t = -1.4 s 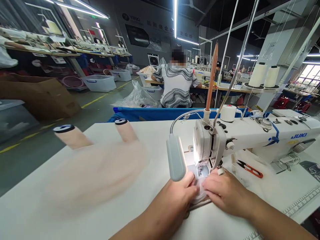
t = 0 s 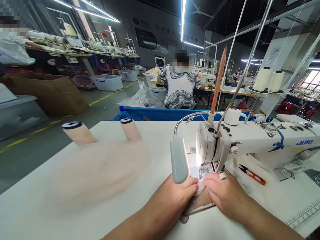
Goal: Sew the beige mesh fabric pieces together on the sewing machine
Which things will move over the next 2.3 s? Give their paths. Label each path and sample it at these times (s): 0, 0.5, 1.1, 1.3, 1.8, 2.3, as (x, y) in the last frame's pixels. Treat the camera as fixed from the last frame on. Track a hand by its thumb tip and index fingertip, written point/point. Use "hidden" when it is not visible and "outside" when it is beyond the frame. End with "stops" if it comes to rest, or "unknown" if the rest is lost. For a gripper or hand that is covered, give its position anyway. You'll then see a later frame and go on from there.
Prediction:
sheer beige mesh fabric piece: (201, 191) (200, 189) (200, 195) (210, 188) (202, 192) (205, 190)
left hand: (190, 189)/(195, 197) (194, 185)/(198, 187) (187, 181)/(192, 188) (191, 190)/(194, 199) (195, 194)/(200, 205) (193, 195)/(203, 199)
right hand: (214, 188)/(204, 192) (211, 185)/(202, 185) (217, 186)/(211, 193) (225, 176)/(220, 182) (212, 197)/(207, 204) (216, 192)/(209, 198)

